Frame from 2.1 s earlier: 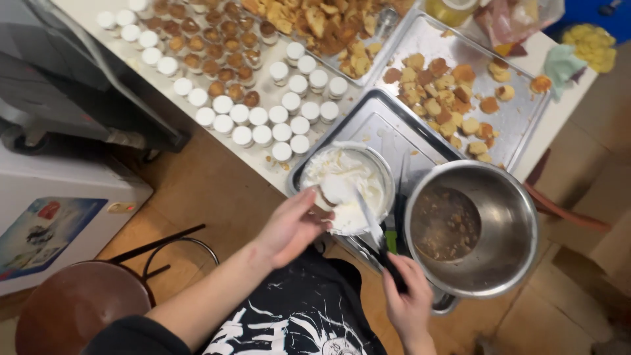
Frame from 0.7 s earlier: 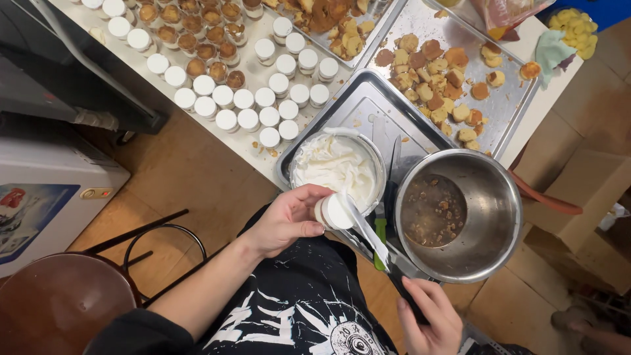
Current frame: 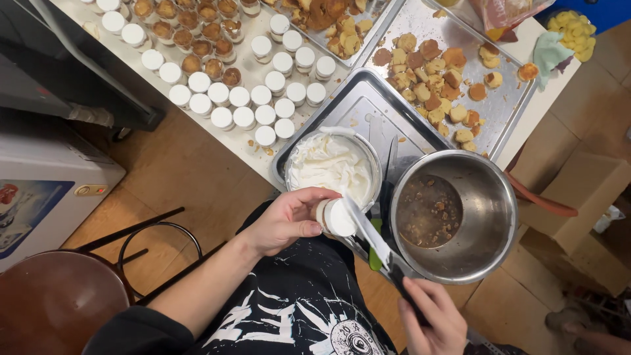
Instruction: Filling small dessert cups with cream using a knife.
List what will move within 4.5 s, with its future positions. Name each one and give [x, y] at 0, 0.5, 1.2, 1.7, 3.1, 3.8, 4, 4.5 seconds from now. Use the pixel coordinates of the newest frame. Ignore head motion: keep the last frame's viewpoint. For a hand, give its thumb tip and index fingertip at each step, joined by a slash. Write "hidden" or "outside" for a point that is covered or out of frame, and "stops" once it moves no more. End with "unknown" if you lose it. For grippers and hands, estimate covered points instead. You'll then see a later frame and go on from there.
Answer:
black-handled knife: [386, 256] [376, 243] [376, 245] [369, 237] [363, 236] [387, 223] [383, 219] [387, 212]
small clear dessert cup: [337, 217] [316, 195] [344, 210] [340, 212] [331, 225] [280, 194] [250, 156] [248, 73]
left hand: [320, 232]/[338, 198] [307, 212]/[312, 184] [335, 231]/[333, 196] [329, 232]/[331, 196] [314, 203]/[335, 215] [289, 217]/[289, 186] [264, 173]/[255, 148] [251, 85]/[249, 61]
right hand: [406, 299]/[411, 280] [384, 278]/[389, 261] [389, 292]/[392, 265] [388, 281]/[381, 253] [383, 279]/[376, 252] [408, 266]/[398, 243] [403, 261]/[394, 238] [396, 254]/[393, 238]

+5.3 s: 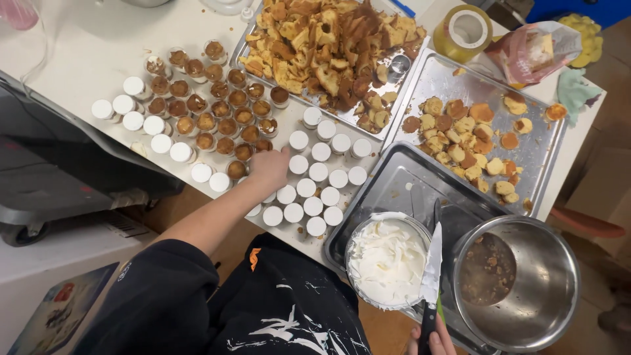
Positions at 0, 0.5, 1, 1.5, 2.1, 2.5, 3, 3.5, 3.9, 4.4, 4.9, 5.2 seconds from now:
black-handled knife: [431, 286] [452, 280] [523, 151] [471, 232] [415, 270] [391, 283] [430, 284] [433, 298] [435, 306] [427, 312] [445, 324] [440, 325]
small clear dessert cup: hidden [265, 145] [317, 205] [336, 256] [334, 266] [330, 255] [348, 258] [401, 282] [390, 268] [377, 269] [370, 270] [367, 270]
left hand: [278, 176]/[279, 158] [276, 175]/[280, 150] [313, 208]/[298, 169] [322, 248]/[337, 233] [311, 248]/[333, 250] [309, 231]/[336, 239] [332, 235]/[356, 251] [385, 250]/[413, 272] [371, 241]/[399, 261] [355, 238]/[382, 246] [357, 237]/[382, 251] [355, 237]/[379, 253]
right hand: [436, 335]/[435, 315] [455, 331]/[455, 308] [522, 175]/[519, 178] [471, 274]/[459, 267] [434, 286]/[428, 272] [408, 298]/[400, 282] [454, 330]/[446, 305] [445, 349]/[455, 335] outside/[468, 345] outside outside outside

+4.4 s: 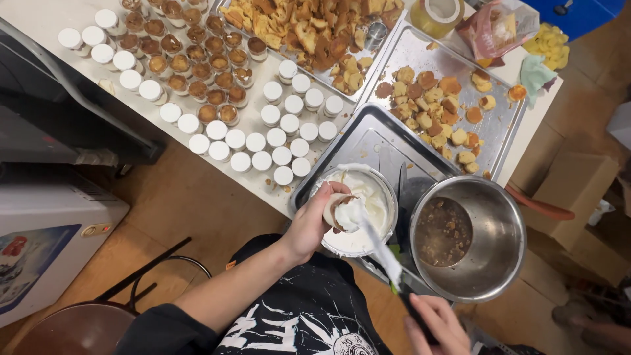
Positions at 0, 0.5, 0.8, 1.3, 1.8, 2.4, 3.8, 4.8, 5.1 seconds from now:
black-handled knife: [387, 261] [401, 270] [397, 271] [397, 262] [392, 272] [397, 272] [383, 246] [375, 265] [377, 318]
small clear dessert cup: [340, 211] [335, 212] [332, 212] [334, 213] [338, 209] [337, 213] [349, 210] [324, 201] [320, 200]
left hand: [323, 185]/[348, 195] [326, 185]/[348, 199] [323, 185]/[345, 200] [321, 184]/[345, 201] [321, 184]/[345, 195] [323, 185]/[346, 200] [331, 187]/[349, 196] [307, 184]/[328, 193] [304, 179]/[322, 187]
right hand: [407, 317]/[414, 297] [429, 315]/[429, 304] [427, 316]/[425, 300] [426, 313]/[425, 295] [419, 322]/[419, 303] [426, 321]/[424, 303] [390, 289]/[397, 264] [376, 303]/[379, 286] outside/[387, 341]

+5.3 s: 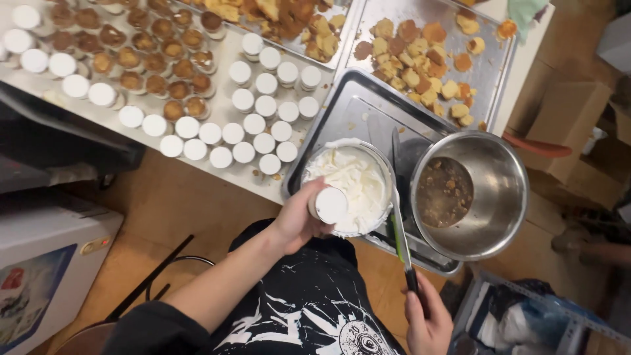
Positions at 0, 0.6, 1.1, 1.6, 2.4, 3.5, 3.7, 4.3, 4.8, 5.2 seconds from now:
black-handled knife: [404, 247] [343, 255] [371, 224] [375, 225] [387, 212] [403, 224] [389, 236] [406, 256] [381, 222] [377, 219]
small clear dessert cup: [328, 205] [329, 215] [346, 205] [340, 213] [349, 200] [337, 192] [325, 191] [330, 202] [326, 204] [326, 209]
left hand: [320, 178]/[336, 199] [329, 186]/[339, 209] [327, 178]/[346, 190] [332, 182]/[346, 199] [327, 186]/[345, 185] [319, 196]/[320, 178] [308, 194]/[311, 177] [310, 186]/[328, 188] [306, 177]/[326, 191] [312, 179]/[330, 198]
right hand: [410, 298]/[417, 278] [381, 296]/[378, 275] [391, 268]/[386, 241] [397, 274]/[390, 248] [405, 261]/[396, 236] [412, 268]/[411, 244] [392, 267]/[395, 252] [411, 302]/[417, 282] [398, 269]/[395, 243] [399, 266]/[396, 239]

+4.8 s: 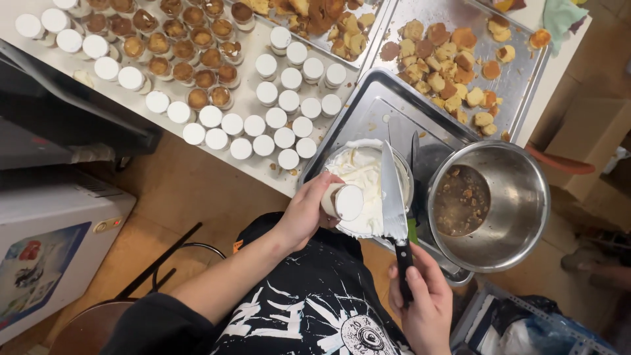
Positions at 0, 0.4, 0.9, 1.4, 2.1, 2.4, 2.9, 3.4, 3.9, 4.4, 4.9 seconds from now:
black-handled knife: [396, 223] [393, 220] [392, 267] [401, 269] [402, 267] [421, 273] [385, 240] [379, 237] [413, 229] [383, 227] [407, 232]
small clear dessert cup: [343, 201] [343, 206] [326, 193] [332, 197] [348, 224] [349, 224] [355, 227] [354, 225] [368, 211] [358, 201] [347, 203]
left hand: [325, 173]/[343, 188] [330, 175]/[347, 196] [311, 169]/[327, 185] [319, 172]/[335, 191] [346, 192]/[357, 222] [344, 192]/[354, 217] [351, 194]/[359, 221] [350, 196]/[360, 219] [357, 220]/[362, 192] [362, 222]/[355, 189] [343, 228]/[341, 185]
right hand: [411, 271]/[409, 245] [413, 268]/[411, 241] [398, 307]/[403, 292] [419, 316]/[416, 292] [426, 318]/[427, 305] [440, 325]/[448, 311] [401, 290]/[398, 261] [396, 288]/[400, 267] [423, 283]/[424, 254] [394, 286]/[397, 258] [423, 284]/[421, 257]

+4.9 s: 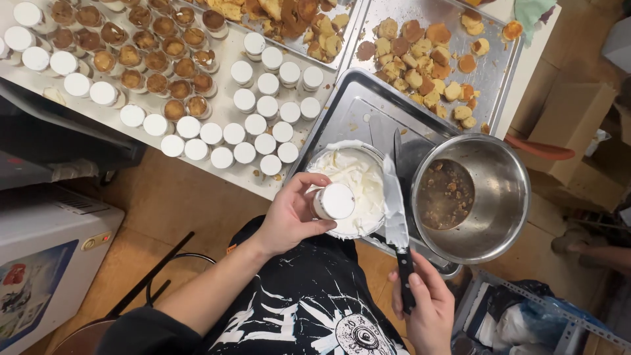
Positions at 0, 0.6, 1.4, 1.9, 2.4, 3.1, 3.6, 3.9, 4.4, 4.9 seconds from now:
black-handled knife: [396, 227] [378, 229] [389, 249] hidden hidden [398, 241] [400, 241] [400, 236] [413, 252] [376, 231]
small clear dessert cup: [333, 202] [320, 198] [342, 229] [248, 144] [234, 111] [241, 109] [251, 117] stops
small clear dessert cup: [203, 83] [203, 83] [203, 83] [203, 83] [203, 83] [203, 83] [203, 83] [231, 90] [241, 98] [262, 148]
left hand: [331, 228]/[326, 185] [325, 219]/[311, 177] [334, 233]/[308, 197] [258, 146]/[225, 109] [239, 126]/[246, 86] [238, 121]/[261, 91] [223, 96]/[225, 60] [243, 107]/[221, 83] [242, 110]/[229, 97] [253, 153]/[259, 136]
right hand: [415, 278]/[411, 251] [383, 259]/[386, 244] [410, 272]/[398, 264] unknown

